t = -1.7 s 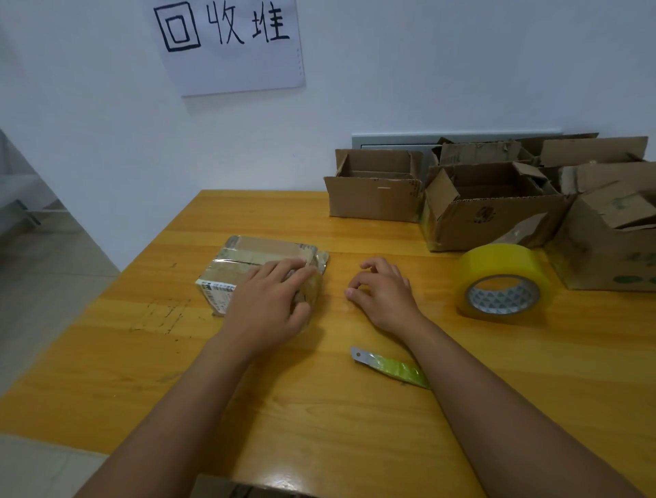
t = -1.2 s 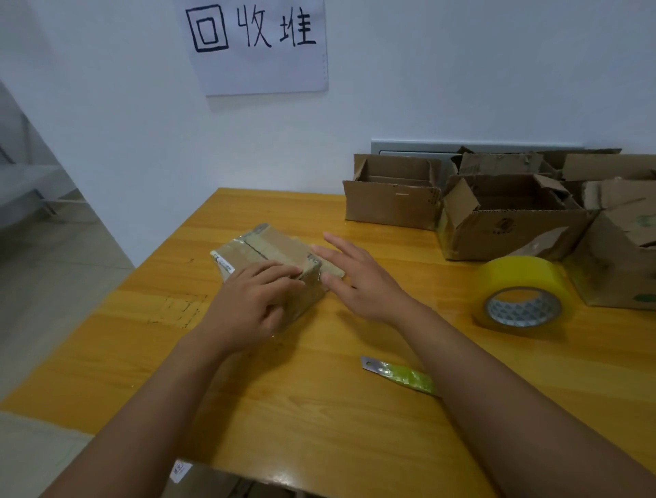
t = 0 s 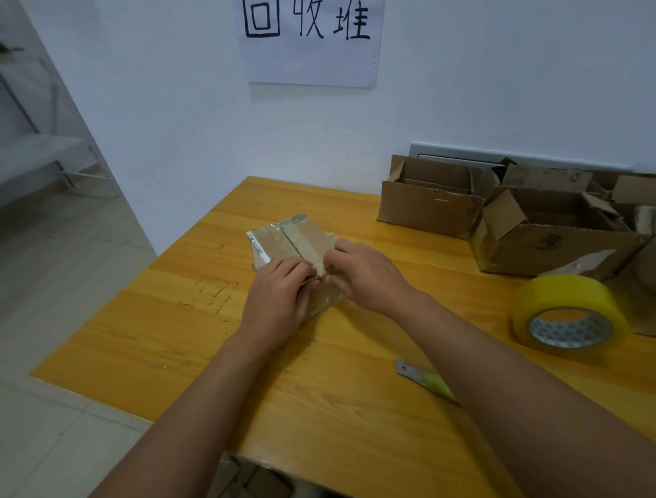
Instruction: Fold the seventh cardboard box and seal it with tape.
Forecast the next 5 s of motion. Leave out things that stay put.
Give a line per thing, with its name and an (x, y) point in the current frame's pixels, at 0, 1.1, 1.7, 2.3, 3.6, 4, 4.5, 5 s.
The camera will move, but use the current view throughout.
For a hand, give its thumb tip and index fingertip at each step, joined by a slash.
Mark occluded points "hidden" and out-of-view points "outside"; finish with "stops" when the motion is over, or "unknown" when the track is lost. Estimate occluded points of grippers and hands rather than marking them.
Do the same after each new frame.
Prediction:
small taped cardboard box: (294, 261) (308, 264) (326, 265) (342, 248) (336, 248) stops
yellow packing tape roll: (567, 314) (567, 314) (567, 314) (563, 323) (534, 315) (489, 300) (487, 305) (499, 310)
left hand: (314, 280)/(312, 275) (310, 284)/(314, 278) (324, 282)/(327, 279) (337, 278)/(343, 270) (343, 282)/(343, 260) (343, 282)/(341, 257) (388, 292)/(391, 271) (402, 306)/(408, 298)
right hand: (324, 275)/(326, 267) (336, 282)/(319, 274) (442, 263)/(437, 241) (515, 293)/(529, 277) (487, 315)/(484, 279) (481, 284)/(483, 260) (479, 273)/(482, 269) (489, 297)/(502, 294)

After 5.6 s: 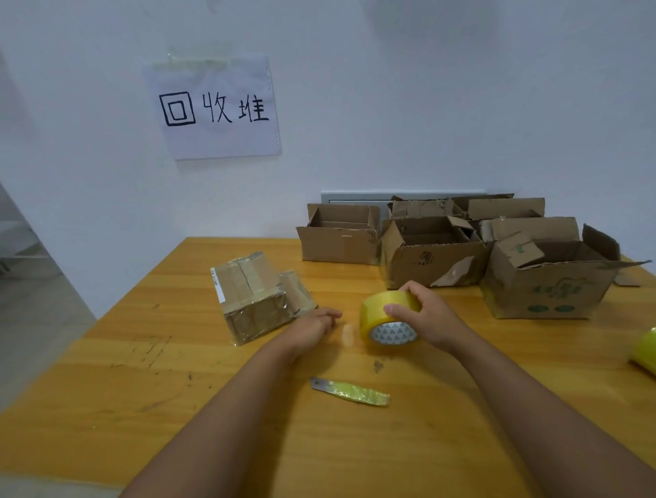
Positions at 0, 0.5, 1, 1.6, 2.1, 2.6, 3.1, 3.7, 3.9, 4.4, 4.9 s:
small taped cardboard box: (252, 297) (252, 297) (252, 297) (252, 297) (252, 297) (252, 297) (249, 287) (250, 284) (257, 289) (316, 308) (319, 311)
yellow packing tape roll: (391, 318) (393, 319) (345, 283) (316, 281) (320, 280) (323, 285) (327, 289) (330, 285) (339, 296) (401, 339) (423, 337)
left hand: (325, 323)/(345, 316) (342, 329)/(344, 332) (270, 305)/(275, 308) (211, 302)/(212, 309) (219, 299)/(214, 303) (224, 300)/(217, 300) (257, 310)/(247, 292) (270, 301)/(276, 276) (271, 323)/(279, 294) (327, 336)/(340, 312) (328, 354)/(341, 315)
right hand: (384, 307)/(395, 305) (386, 310)/(396, 306) (336, 278)/(343, 262) (291, 270)/(305, 259) (289, 269)/(300, 255) (290, 275)/(299, 262) (292, 281)/(304, 268) (337, 289)/(331, 254) (350, 296)/(343, 265) (413, 345)/(413, 308) (443, 348)/(446, 300)

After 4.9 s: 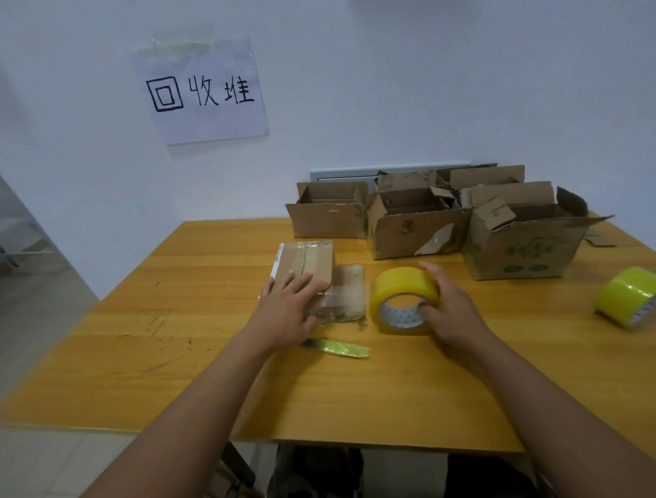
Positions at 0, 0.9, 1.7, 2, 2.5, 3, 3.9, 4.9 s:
small taped cardboard box: (305, 277) (309, 281) (301, 275) (301, 272) (296, 270) (298, 259) (299, 261) (298, 253)
yellow packing tape roll: (404, 299) (468, 306) (413, 280) stops
blade with yellow taped handle: (336, 348) (336, 348) (339, 351) (355, 340) (355, 275) (355, 300) (352, 308) (355, 288)
left hand: (315, 316)/(326, 281) (317, 317)/(326, 281) (318, 308)/(325, 282) (317, 313)/(323, 283) (310, 312)/(319, 282) (306, 296)/(318, 276) (306, 298)/(319, 276) (302, 293)/(316, 270)
right hand: (420, 306)/(423, 262) (478, 308)/(493, 285) (341, 360)/(338, 345) (360, 353)/(352, 337) (346, 285)/(347, 263) (355, 311)/(342, 296) (354, 313)/(345, 292) (355, 282)/(349, 281)

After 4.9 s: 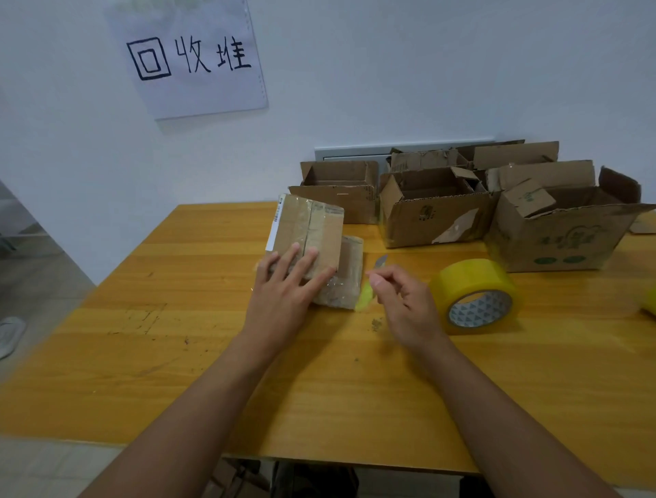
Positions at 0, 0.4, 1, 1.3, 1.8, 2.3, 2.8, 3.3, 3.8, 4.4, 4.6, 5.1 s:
small taped cardboard box: (306, 247) (303, 251) (305, 249) (301, 250) (301, 251) (301, 251) (301, 250) (300, 250) (270, 261) (268, 264) stops
blade with yellow taped handle: (370, 285) (372, 245) (362, 268) (365, 271) (372, 266) (365, 268) (363, 263) (366, 264) (371, 267) (364, 272) (353, 354) (355, 366)
left hand: (309, 288)/(324, 262) (305, 299)/(322, 269) (307, 296)/(321, 275) (311, 296)/(320, 277) (309, 296)/(320, 275) (308, 294)/(320, 275) (306, 294)/(319, 274) (308, 294)/(320, 272) (287, 292)/(291, 269) (286, 295)/(290, 269) (287, 290)/(283, 266) (283, 300)/(280, 273)
right hand: (371, 278)/(365, 278) (366, 235)/(370, 244) (351, 263)/(364, 251) (356, 265)/(376, 250) (364, 261)/(384, 257) (355, 269)/(349, 267) (353, 276)/(348, 255) (353, 270)/(354, 253) (371, 262)/(375, 253) (359, 274)/(358, 253) (346, 351)/(333, 319) (311, 306)/(312, 269)

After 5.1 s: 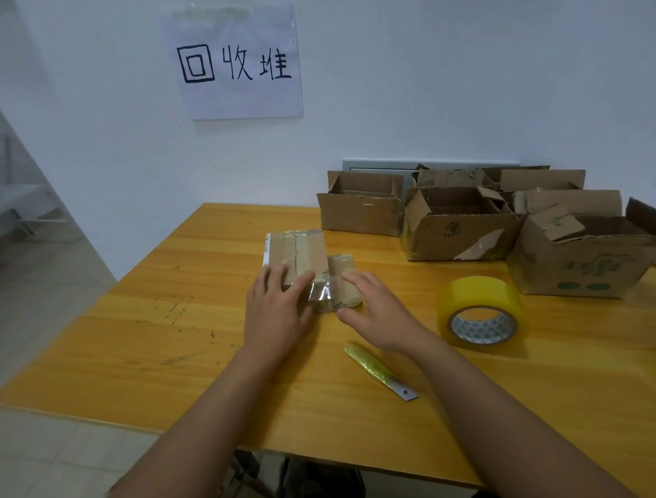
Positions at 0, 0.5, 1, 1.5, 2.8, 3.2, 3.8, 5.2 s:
left hand: (309, 303)/(308, 275) (292, 297)/(282, 257) (276, 304)/(257, 273) (289, 286)/(291, 276) (284, 296)/(278, 275) (270, 298)/(275, 277) (267, 296)/(276, 276) (334, 288)/(320, 285)
right hand: (340, 310)/(342, 274) (317, 313)/(329, 272) (319, 318)/(332, 277) (328, 285)/(327, 272) (333, 295)/(329, 276) (344, 298)/(331, 272) (345, 295)/(332, 270) (349, 288)/(346, 273)

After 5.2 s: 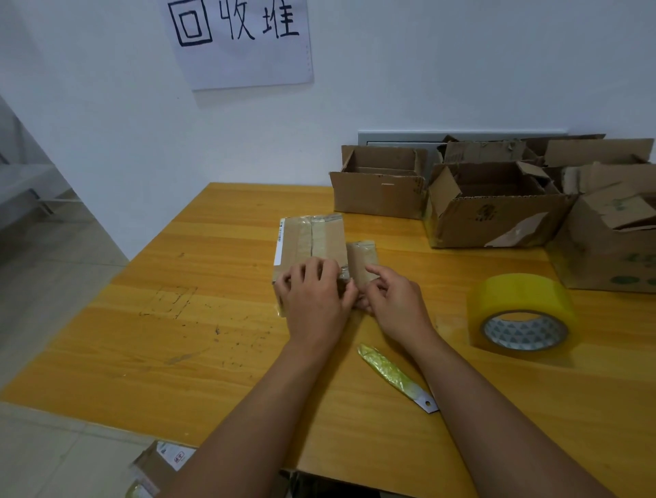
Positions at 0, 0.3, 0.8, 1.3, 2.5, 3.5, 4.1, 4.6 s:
small taped cardboard box: (313, 259) (312, 258) (295, 258) (296, 253) (349, 262) stops
yellow packing tape roll: (522, 313) (522, 313) (522, 313) (522, 313) (522, 313) (551, 327) (550, 331) (521, 275)
left hand: (349, 281)/(334, 278) (342, 278)/(333, 277) (275, 281)/(277, 258) (337, 255)/(331, 249) (324, 270)/(335, 260) (454, 325)/(469, 312) (451, 316)/(459, 320) (408, 301)/(424, 300)
right hand: (366, 281)/(363, 263) (381, 283)/(375, 269) (381, 275)/(382, 250) (377, 278)/(377, 256) (384, 260)/(377, 243) (551, 302)/(568, 315) (544, 294)/(537, 306) (513, 274)/(523, 260)

